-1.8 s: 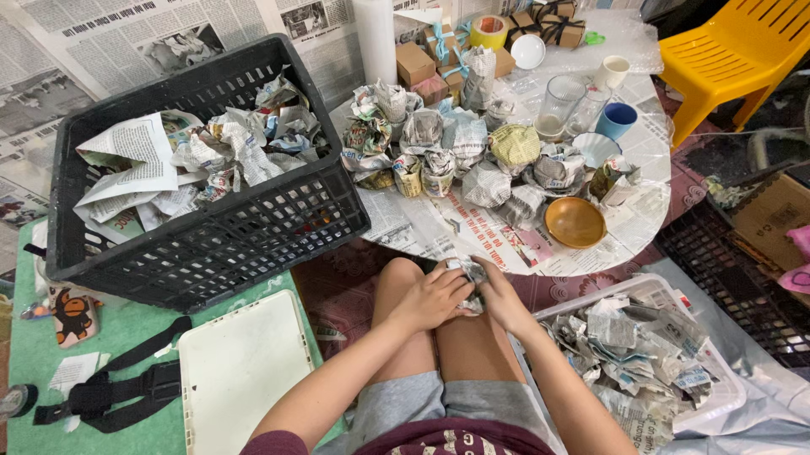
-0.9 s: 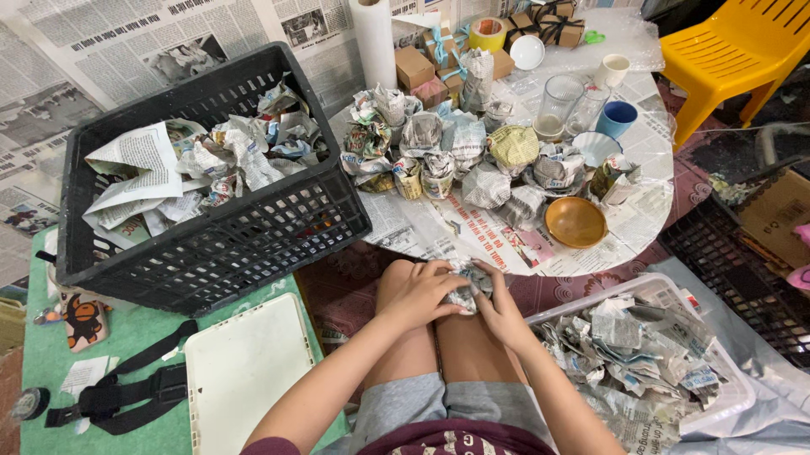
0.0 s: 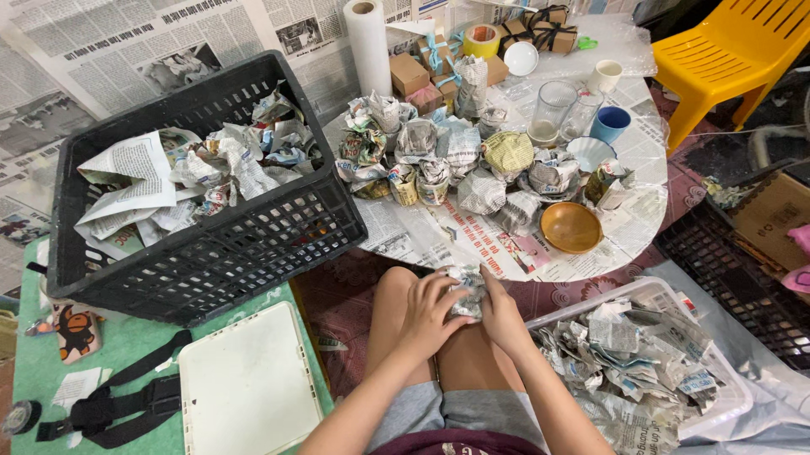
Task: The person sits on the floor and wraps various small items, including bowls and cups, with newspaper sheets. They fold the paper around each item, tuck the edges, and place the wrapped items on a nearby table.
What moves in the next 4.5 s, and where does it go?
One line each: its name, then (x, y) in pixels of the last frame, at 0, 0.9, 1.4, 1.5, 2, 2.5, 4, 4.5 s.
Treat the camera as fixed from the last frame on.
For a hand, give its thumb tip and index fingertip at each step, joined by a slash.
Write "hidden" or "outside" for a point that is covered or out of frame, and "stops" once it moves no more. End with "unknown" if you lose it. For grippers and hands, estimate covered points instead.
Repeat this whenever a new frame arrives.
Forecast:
left hand: (470, 320)/(465, 295) (453, 283)/(457, 259) (465, 280)/(469, 264) (464, 280)/(470, 266) (453, 268)/(452, 246) (455, 290)/(458, 267) (419, 272)/(438, 260) (463, 302)/(458, 274)
right hand: (488, 299)/(484, 269) (492, 303)/(490, 281) (480, 304)/(489, 291) (487, 297)/(489, 287) (481, 289)/(477, 268) (481, 285)/(483, 267) (480, 309)/(477, 271) (483, 286)/(474, 268)

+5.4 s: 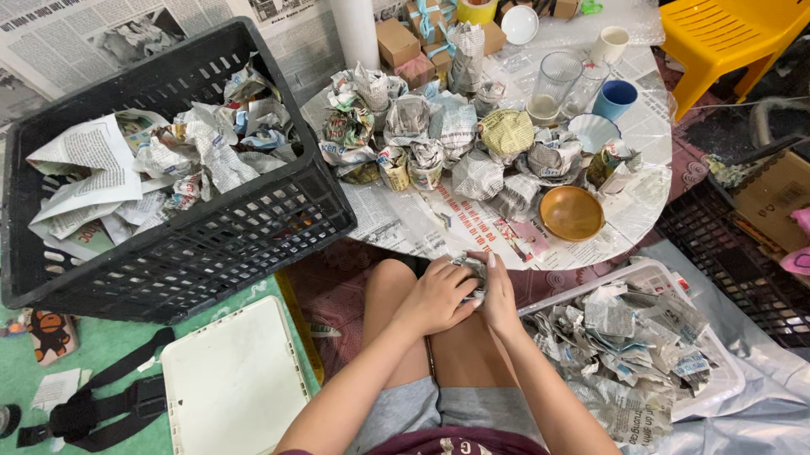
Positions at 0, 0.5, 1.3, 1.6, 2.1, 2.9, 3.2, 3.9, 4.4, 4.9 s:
small bowl wrapped in newspaper: (472, 277) (476, 276) (478, 286) (470, 289) (463, 291) (472, 277) (554, 282) (573, 223) (569, 205) (567, 208)
brown wooden bowl: (571, 214) (571, 214) (571, 214) (571, 214) (571, 214) (571, 214) (571, 214) (524, 226) (482, 224) (465, 221)
left hand: (477, 303)/(475, 284) (481, 303)/(480, 295) (470, 309)/(466, 291) (468, 313)/(468, 288) (448, 279)/(456, 261) (474, 279)/(476, 262) (517, 246)/(510, 237) (497, 235)/(499, 246) (457, 238)/(462, 240) (444, 233)/(447, 239)
right hand: (494, 259)/(472, 256) (490, 282)/(474, 261) (472, 313)/(478, 297) (483, 325)/(475, 310) (476, 329)/(468, 313) (463, 325)/(471, 314) (547, 306)/(562, 299) (566, 234)/(574, 229) (550, 213)/(560, 207) (543, 232)/(555, 217)

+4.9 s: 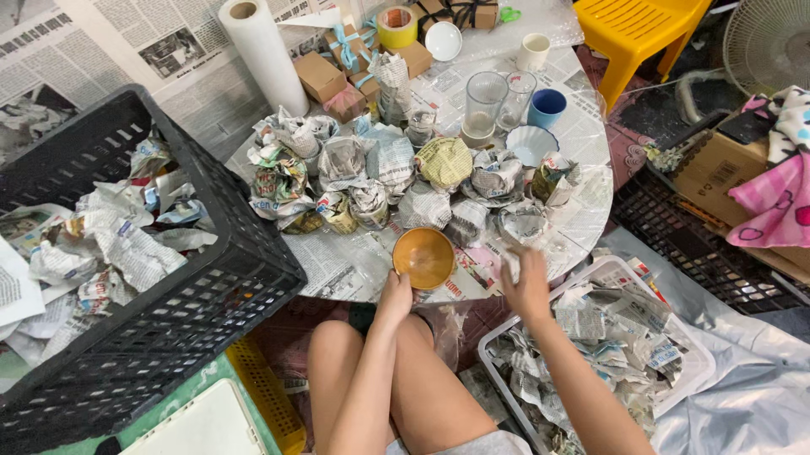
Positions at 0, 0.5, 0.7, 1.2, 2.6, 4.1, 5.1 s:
brown wooden bowl: (423, 258) (485, 262) (579, 248) (605, 165) stops
small clear glass: hidden hidden hidden hidden (538, 68) (438, 250) (436, 251)
newspaper sheet with blue headline: (580, 316) (580, 316) (580, 316) (580, 316) (580, 316) (580, 316) (607, 290)
left hand: (404, 271)/(409, 275) (447, 282)/(448, 273) (458, 280)/(461, 271) (508, 208)/(511, 189) (502, 184)/(504, 161) (444, 259)/(436, 242) (463, 284)/(425, 263)
right hand: (502, 259)/(511, 242) (510, 279)/(508, 266) (590, 275)/(597, 257) (618, 184)/(616, 181) (541, 76)/(542, 71) (474, 285)/(483, 261) (620, 320)/(624, 322)

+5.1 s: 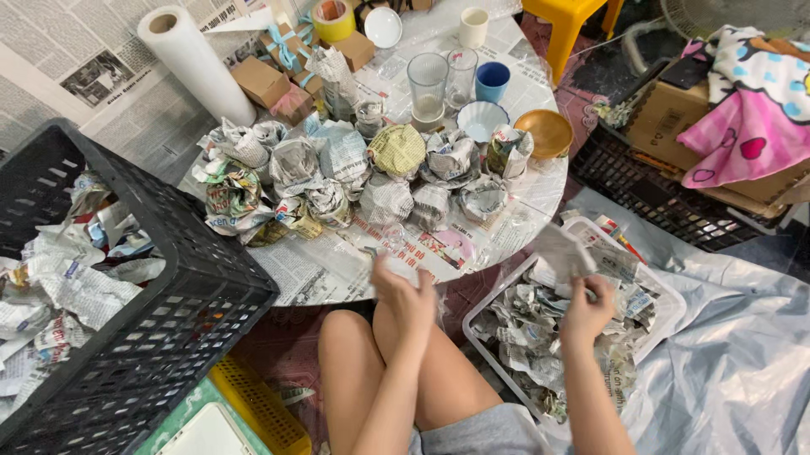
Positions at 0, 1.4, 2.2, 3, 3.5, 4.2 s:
newspaper sheet with blue headline: (562, 253) (381, 337) (383, 337) (362, 338) (366, 369) (351, 373)
left hand: (422, 270)/(382, 255) (328, 355)/(322, 342) (330, 349)/(348, 331) (341, 361)/(357, 346) (282, 370)/(258, 352) (413, 361)/(382, 326)
right hand: (576, 279)/(580, 281) (427, 319)/(433, 310) (425, 337)/(429, 319) (405, 372)/(391, 362) (428, 308)/(426, 304) (390, 258)/(391, 237)

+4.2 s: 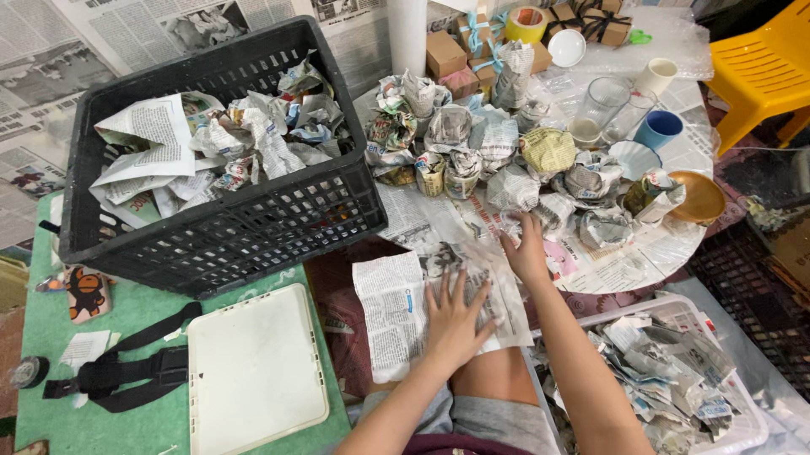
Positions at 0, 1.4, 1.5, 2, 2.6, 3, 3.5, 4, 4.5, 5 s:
small clear glass: (508, 231) (433, 303) (434, 302) hidden hidden hidden hidden hidden hidden hidden
newspaper sheet with blue headline: (437, 307) (419, 321) (422, 325) (454, 318) (455, 317) (439, 304) (446, 302) (437, 294) (442, 291) (449, 295)
left hand: (499, 319)/(486, 278) (374, 313)/(366, 309) (379, 316)/(384, 315) (442, 316)/(436, 297) (441, 302)/(426, 290) (416, 316)/(405, 313) (421, 310)/(410, 309) (415, 312)/(409, 321) (438, 324)/(424, 307) (445, 317)/(431, 295)
right hand: (504, 235)/(513, 217) (427, 308)/(443, 287) (428, 308)/(442, 288) (465, 321)/(465, 316) (462, 341)/(470, 323) (432, 345)/(436, 321) (441, 348)/(441, 319) (449, 334)/(443, 312) (457, 347)/(452, 318) (462, 337)/(468, 309)

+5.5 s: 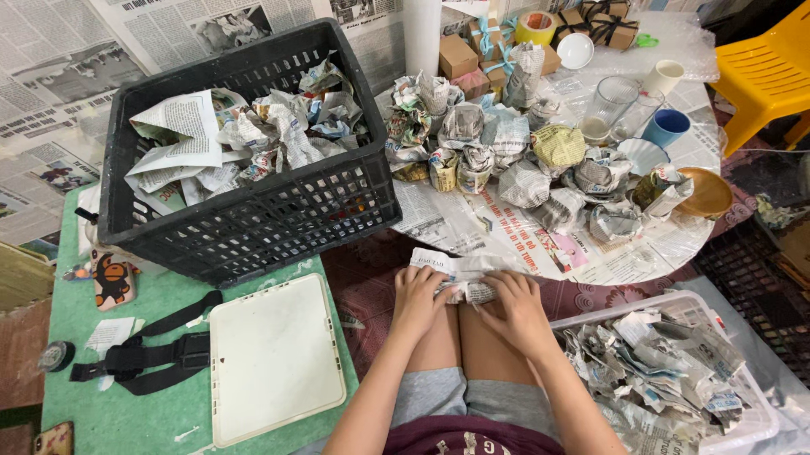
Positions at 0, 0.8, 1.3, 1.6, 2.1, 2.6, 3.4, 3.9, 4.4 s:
newspaper sheet with blue headline: (463, 277) (459, 283) (461, 280) (460, 285) (447, 291) (433, 285) (480, 283) (487, 281) (486, 281)
left hand: (455, 289)/(445, 278) (437, 279)/(421, 267) (436, 284)/(432, 272) (436, 286)/(433, 275) (433, 291)/(430, 277) (424, 296)/(419, 279) (479, 291)/(472, 272) (481, 284)/(488, 267) (484, 286)/(490, 264)
right hand: (479, 311)/(483, 278) (463, 305)/(460, 284) (481, 288)/(500, 264) (489, 286)/(485, 275) (456, 309)/(461, 274) (458, 300)/(465, 286) (473, 294)/(475, 275) (470, 294)/(477, 274) (469, 305)/(490, 270)

